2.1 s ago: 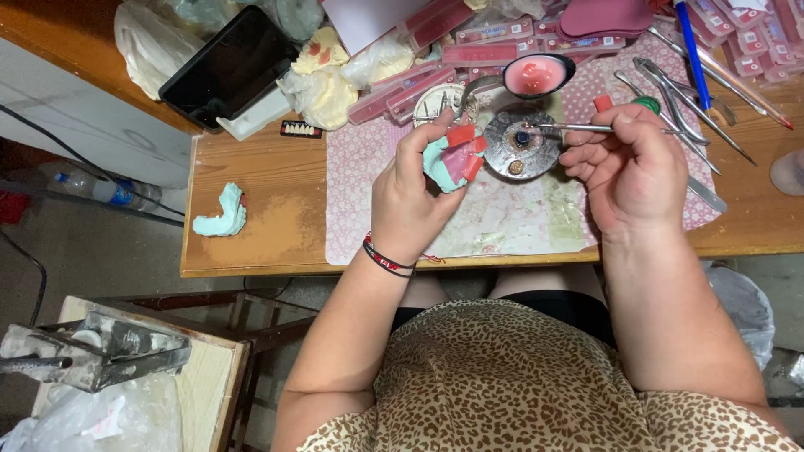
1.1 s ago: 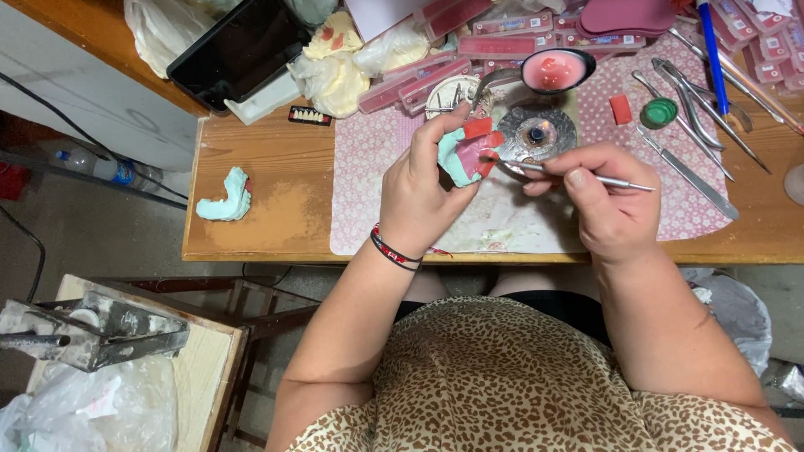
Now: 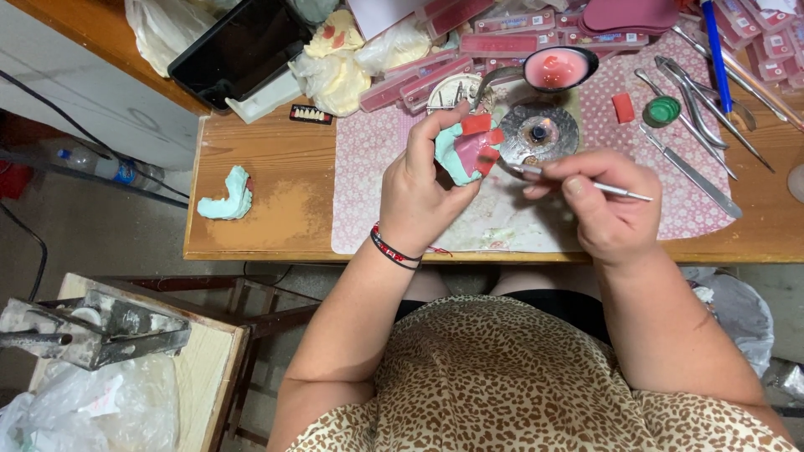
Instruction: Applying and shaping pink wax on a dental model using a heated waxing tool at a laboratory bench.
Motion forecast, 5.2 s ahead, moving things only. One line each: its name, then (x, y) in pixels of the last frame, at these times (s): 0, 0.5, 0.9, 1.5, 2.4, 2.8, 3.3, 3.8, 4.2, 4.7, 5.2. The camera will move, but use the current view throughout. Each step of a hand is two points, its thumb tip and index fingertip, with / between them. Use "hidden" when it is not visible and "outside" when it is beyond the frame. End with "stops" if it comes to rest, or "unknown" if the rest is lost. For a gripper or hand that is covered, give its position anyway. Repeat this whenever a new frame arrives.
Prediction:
mint-green dental model with pink wax plate and three wax blocks: (467, 148) (468, 149) (469, 149) (467, 149) (466, 145) (456, 139) (452, 123) (437, 132) (452, 135) stops
slim metal waxing tool: (567, 177) (561, 177) (557, 184) (573, 175) (645, 110) (643, 121) (640, 143) (623, 133) stops
left hand: (479, 178)/(452, 113) (480, 178)/(451, 115) (478, 181)/(453, 116) (484, 175)/(451, 114) (485, 172)/(455, 111) (478, 176)/(443, 92) (464, 168)/(429, 89) (467, 173)/(421, 113) (472, 179)/(436, 84) (467, 175)/(448, 85) (468, 179)/(456, 94)
right hand: (567, 180)/(551, 171) (562, 185)/(547, 170) (560, 190)/(544, 178) (575, 178)/(559, 166) (651, 111)/(639, 99) (642, 116)/(633, 110) (641, 136)/(632, 128) (630, 122)/(617, 122) (626, 123)/(615, 124) (632, 119)/(619, 122) (633, 121)/(612, 125)

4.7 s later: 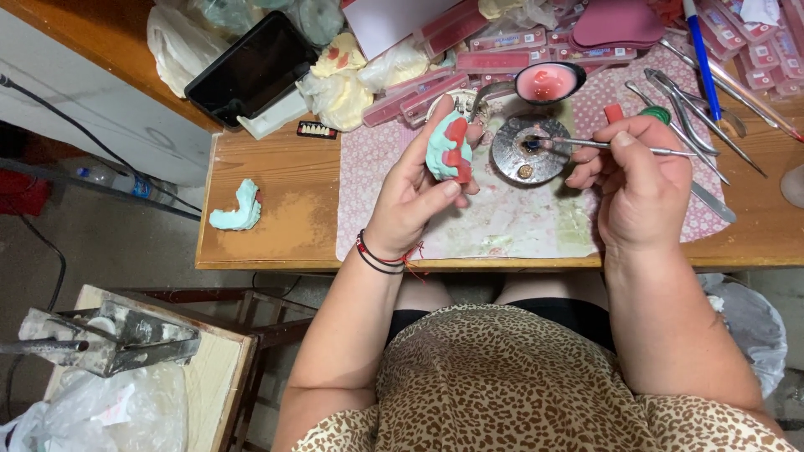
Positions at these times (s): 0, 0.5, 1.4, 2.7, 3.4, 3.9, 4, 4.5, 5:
mint-green dental model with pink wax plate and three wax blocks: (450, 148) (447, 152) (458, 159) (461, 156) (467, 165) stops
slim metal waxing tool: (612, 146) (612, 147) (612, 149) (614, 150) (563, 188) (555, 189) (555, 189) (560, 182) (564, 181)
left hand: (460, 187)/(441, 104) (463, 191)/(449, 112) (480, 200)/(468, 120) (475, 184)/(461, 119) (481, 192)/(471, 127) (482, 193)/(471, 128) (482, 195)/(472, 128) stops
right hand: (616, 133)/(605, 135) (618, 134)/(599, 138) (616, 137)/(603, 137) (615, 140)/(602, 138) (569, 193)/(546, 178) (562, 198)/(542, 182) (563, 197)/(543, 180) (570, 187)/(549, 174) (574, 184)/(554, 171)

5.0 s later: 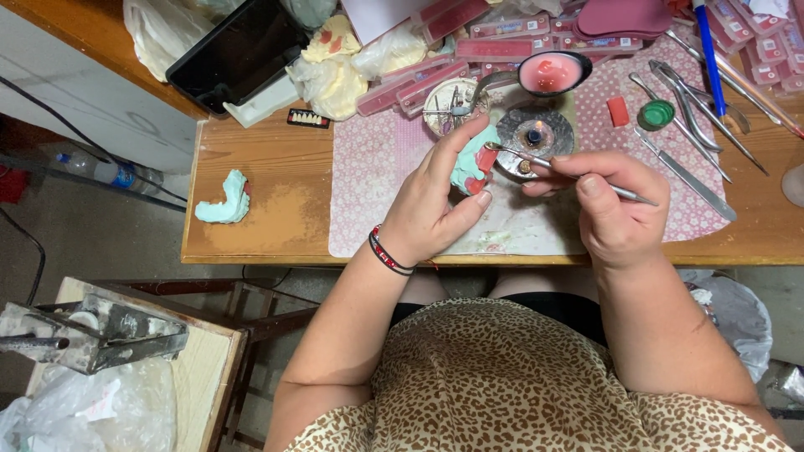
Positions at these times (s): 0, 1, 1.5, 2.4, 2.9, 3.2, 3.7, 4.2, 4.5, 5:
slim metal waxing tool: (572, 175) (570, 185) (568, 186) (570, 176) (562, 189) (567, 180) (565, 191) (572, 181) stops
right hand: (582, 178)/(560, 164) (582, 190)/(558, 174) (576, 193)/(554, 176) (577, 182)/(558, 166) (570, 197)/(549, 181) (571, 188)/(553, 170) (573, 198)/(552, 182) (582, 186)/(562, 169) stops

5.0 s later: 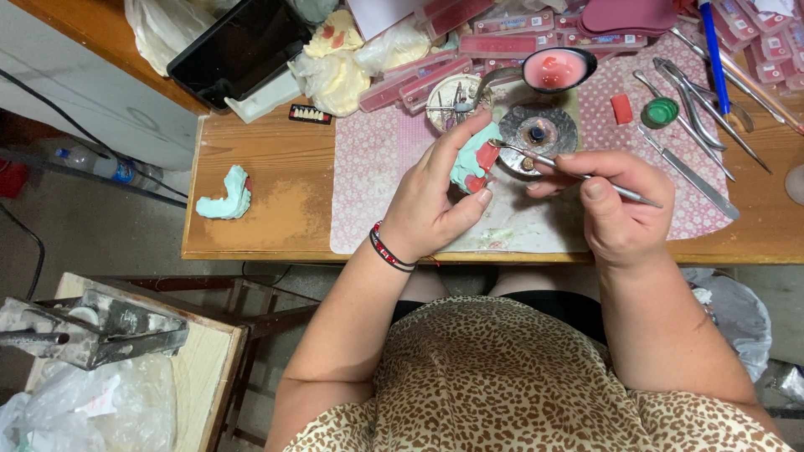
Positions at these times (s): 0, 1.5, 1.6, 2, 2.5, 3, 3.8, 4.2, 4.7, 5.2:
slim metal waxing tool: (577, 175) (581, 178) (573, 190) (580, 177) (566, 184) (572, 178) (587, 183) (654, 106) (663, 111) (622, 141)
left hand: (488, 191)/(484, 118) (488, 189)/(481, 117) (486, 189)/(480, 117) (487, 188)/(479, 118) (489, 191)/(483, 120) (489, 190)/(483, 119) (486, 186)/(478, 115) (483, 178)/(475, 114) (478, 177)/(474, 113) (483, 188)/(471, 110)
right hand: (586, 184)/(566, 163) (592, 184)/(571, 167) (582, 200)/(557, 182) (589, 185)/(568, 166) (571, 198)/(552, 175) (581, 187)/(562, 165) (599, 194)/(577, 172) (650, 99)/(637, 87) (659, 110)/(646, 92) (620, 131)/(607, 128)

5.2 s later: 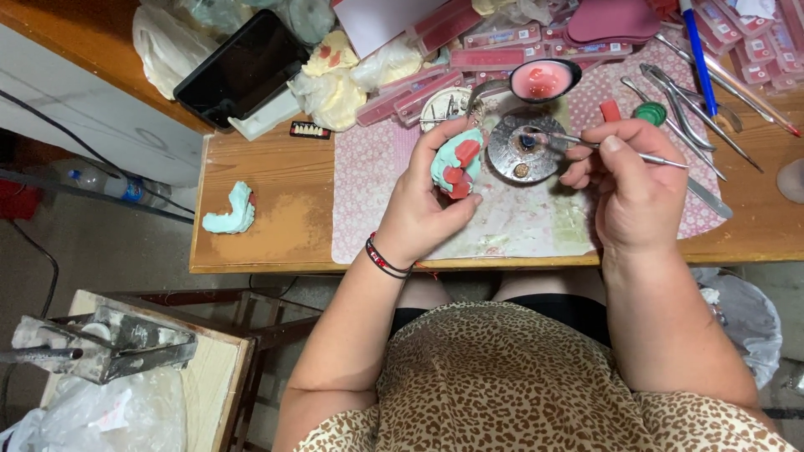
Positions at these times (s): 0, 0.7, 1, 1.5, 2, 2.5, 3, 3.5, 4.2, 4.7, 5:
slim metal waxing tool: (607, 148) (606, 149) (607, 149) (605, 149) (607, 151) (606, 151) (604, 151) (604, 151) (559, 185) (553, 190) (552, 191)
left hand: (474, 198)/(459, 124) (470, 198)/(475, 137) (475, 202)/(467, 131) (470, 193)/(461, 128) (470, 194)/(462, 129) (470, 194)/(463, 129) (470, 194)/(465, 130) (469, 194)/(464, 131) (473, 199)/(469, 139) stops
right hand: (604, 138)/(592, 136) (605, 137)/(592, 136) (606, 134)/(590, 136) (604, 139)/(590, 138) (606, 143)/(593, 139) (605, 144)/(592, 139) (603, 144)/(591, 140) (604, 145)/(592, 140) (564, 191)/(544, 176) (556, 196)/(537, 181) (553, 199)/(534, 184)

